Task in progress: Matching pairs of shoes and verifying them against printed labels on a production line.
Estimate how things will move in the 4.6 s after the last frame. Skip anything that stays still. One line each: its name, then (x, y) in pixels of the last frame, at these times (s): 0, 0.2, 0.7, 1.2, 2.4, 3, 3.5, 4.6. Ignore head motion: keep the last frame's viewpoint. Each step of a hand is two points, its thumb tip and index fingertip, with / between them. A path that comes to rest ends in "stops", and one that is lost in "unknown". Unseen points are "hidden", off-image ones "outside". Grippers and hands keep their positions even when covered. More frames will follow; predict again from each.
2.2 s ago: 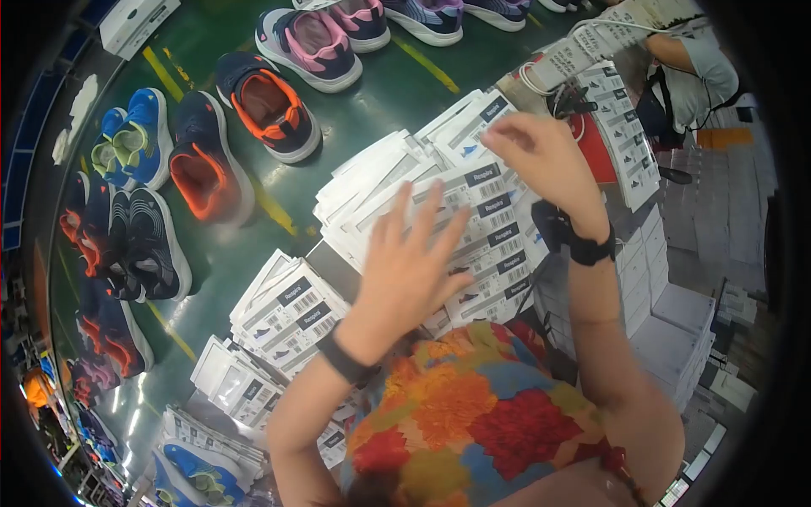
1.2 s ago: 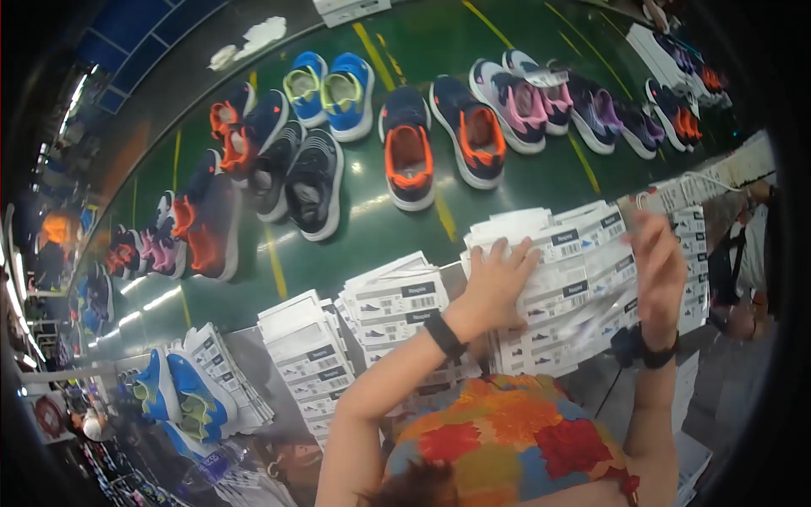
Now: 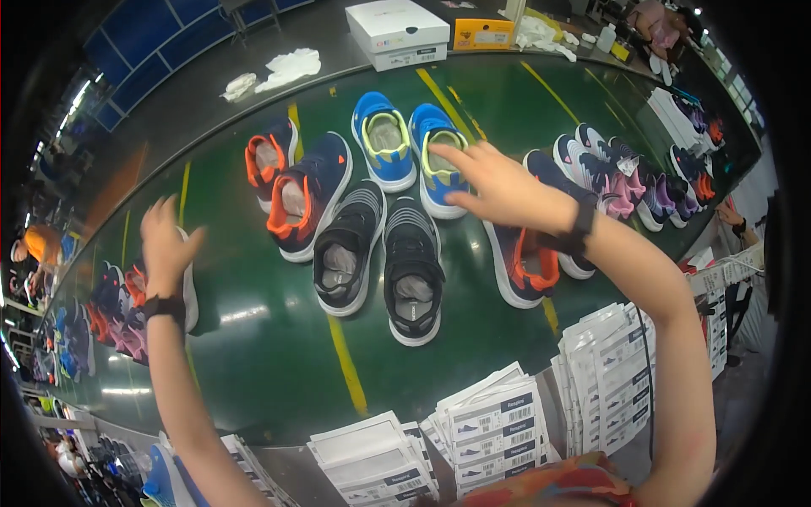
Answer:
blue sneaker with lime lining: (383, 142) (383, 142) (411, 96) (622, 375) (522, 485) (522, 490) (486, 423) (486, 234)
blue sneaker with lime lining: (438, 158) (438, 158) (464, 123) (613, 333) (568, 451) (565, 451) (555, 311) (516, 222)
navy sneaker with orange lining: (270, 160) (280, 137) (255, 227) hidden (385, 371) (385, 371) hidden hidden
navy sneaker with orange lining: (308, 195) (322, 182) (270, 251) hidden (229, 211) stops
white barcode shoe label: (593, 178) (597, 174) (606, 163) stops
left hand: (197, 229)/(171, 193) (298, 193)/(281, 153) (291, 322)/(281, 251) (384, 312)/(365, 268) (530, 451)/(516, 448) (529, 461)/(513, 462) (445, 505)/(474, 419) (652, 379)/(663, 349)
right hand: (454, 198)/(439, 148) (400, 174)/(400, 137) (400, 118)/(410, 110) (604, 453)/(610, 397) (576, 427)/(568, 418) (576, 445)/(574, 434) (669, 375)/(622, 306) (667, 368)/(674, 360)

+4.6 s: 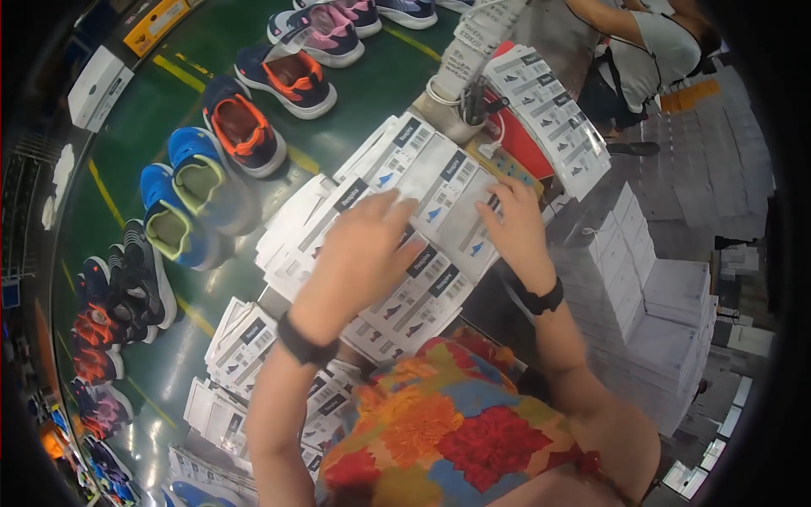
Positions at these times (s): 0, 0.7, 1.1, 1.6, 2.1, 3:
left hand: (415, 244)/(409, 201) (421, 234)/(420, 183) (421, 233)/(421, 175) (415, 235)/(409, 170) (392, 227)/(385, 158) (391, 212)/(394, 174)
right hand: (482, 205)/(493, 189) (463, 185)/(469, 177) (472, 188)/(470, 178) (467, 192)/(465, 187) (427, 183)/(432, 178) (492, 194)/(506, 199)

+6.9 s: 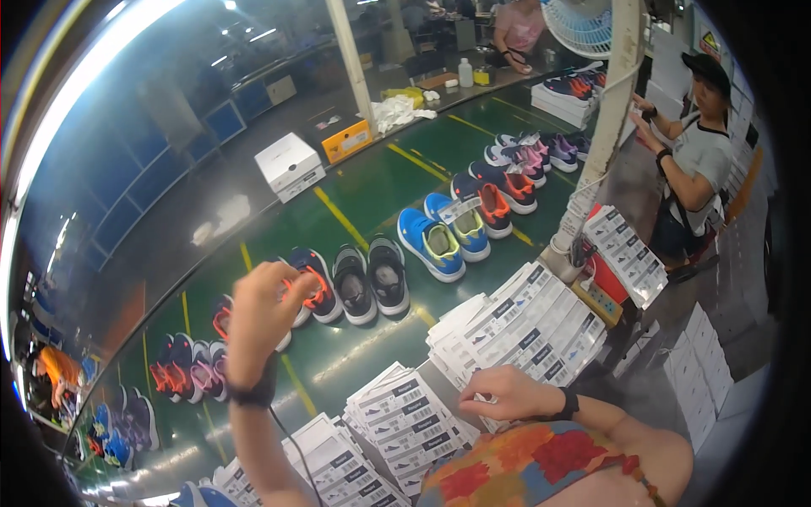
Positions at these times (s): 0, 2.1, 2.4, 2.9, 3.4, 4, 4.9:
black sneaker with striped toe: (354, 284) (374, 273) (376, 271) (401, 386) (391, 413) (392, 395) (388, 384)
black sneaker with striped toe: (388, 276) (409, 262) (411, 259) (441, 370) (434, 390) (421, 368) (434, 387)
left hand: (311, 291)/(298, 268) (394, 453)/(397, 438) (373, 443)/(369, 426) (402, 448)/(394, 439) (415, 451)/(380, 427) (400, 442)/(385, 425) (384, 389)/(381, 392)
right hand: (465, 409)/(465, 402) (390, 322)/(378, 291) (380, 304)/(381, 280) (465, 459)/(440, 440) (451, 361)/(444, 359) (423, 422)/(414, 398) (402, 371)/(416, 374)

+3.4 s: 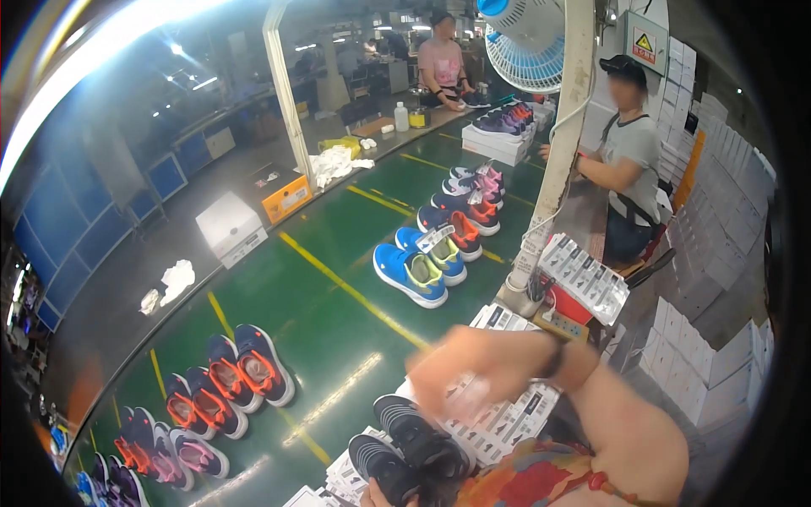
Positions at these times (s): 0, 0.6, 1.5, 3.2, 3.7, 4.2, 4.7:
black sneaker with striped toe: (384, 469) (386, 453) (376, 441) (413, 286) stops
black sneaker with striped toe: (424, 440) (411, 421) (423, 438) (467, 291) stops
bunch of printed label sheets: (584, 276) (584, 276) (584, 276) (584, 276) (596, 282) (562, 246) (574, 271)
left hand: (414, 499)/(374, 481) (397, 494)/(379, 481) (374, 447)/(371, 451) (584, 367)/(592, 341) (585, 269)/(588, 271) (553, 249)/(539, 242) (561, 265)/(564, 272)
right hand: (451, 428)/(441, 424) (418, 472)/(405, 451) (390, 428)/(404, 428) (642, 308)/(647, 300) (654, 284)/(649, 281) (625, 301)/(633, 289) (596, 323)/(595, 314)

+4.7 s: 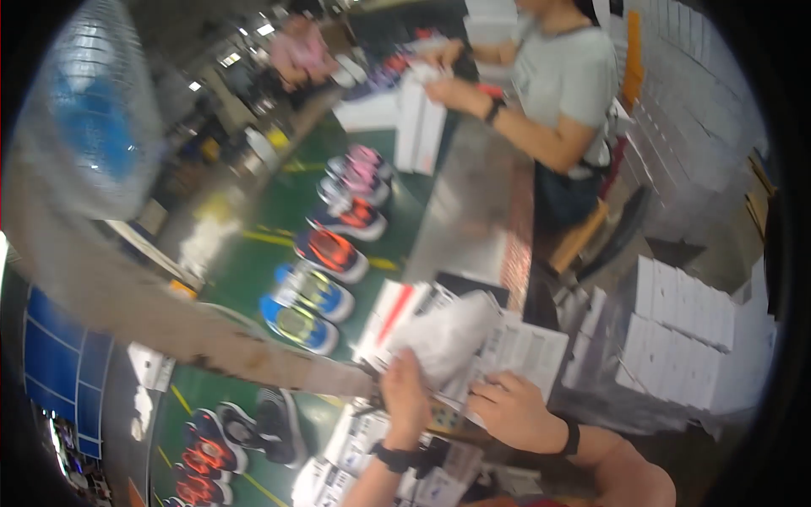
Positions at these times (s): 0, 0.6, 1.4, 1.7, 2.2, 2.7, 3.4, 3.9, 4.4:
navy sneaker with orange lining: (195, 454) (195, 454) (195, 454) (195, 454) (195, 454) (195, 454) (195, 454) (195, 454) (201, 432)
navy sneaker with orange lining: (215, 444) (215, 444) (215, 444) (215, 444) (215, 444) (215, 444) (215, 444) (215, 444) (225, 399)
larger navy sneaker with orange lining: (182, 489) (182, 489) (182, 489) (182, 489) (182, 489) (182, 489) (182, 489) (182, 489) (170, 467)
larger navy sneaker with orange lining: (203, 487) (203, 487) (203, 487) (203, 487) (203, 487) (203, 487) (203, 487) (203, 487) (215, 448)
navy and lilac sneaker with pink lining: outside outside outside outside outside outside (212, 506) (216, 492) (204, 505)
white barcode label with black shoe picture: (488, 361) (474, 344) (284, 478) outside outside (268, 489) (274, 390) (257, 361) (257, 361)
bunch of printed label sheets: (441, 336) (436, 303) (474, 356) stops
left hand: (404, 349)/(417, 350) (405, 325)/(423, 322) outside/(285, 473) outside unknown
right hand: (479, 412)/(475, 402) (478, 371)/(483, 369) outside unknown

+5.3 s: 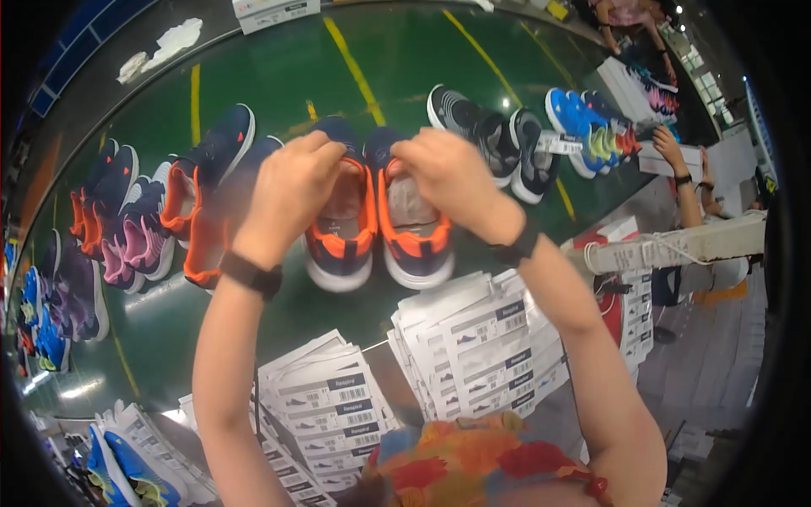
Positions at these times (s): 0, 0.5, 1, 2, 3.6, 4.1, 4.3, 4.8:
navy sneaker with orange lining: (340, 205) (417, 385) (530, 406) (447, 176) stops
navy sneaker with orange lining: (409, 209) (460, 363) (566, 351) (514, 211) stops
larger navy sneaker with orange lining: (207, 171) (207, 171) (207, 171) (207, 171) (207, 171) (207, 171) (207, 171) (284, 171)
larger navy sneaker with orange lining: (226, 222) (226, 222) (226, 222) (226, 222) (226, 222) (226, 222) (226, 222) (344, 199)
left hand: (340, 164)/(338, 155) (377, 338)/(373, 332) (404, 420)/(380, 372) (418, 263)/(400, 202) (469, 310)/(452, 261) (344, 449)/(322, 403) (312, 386)/(299, 340) (310, 231)/(294, 213)
right hand: (403, 167)/(408, 165) (426, 313)/(432, 315) (564, 361)/(574, 328) (524, 287)/(529, 269) (606, 450)/(557, 411) unknown

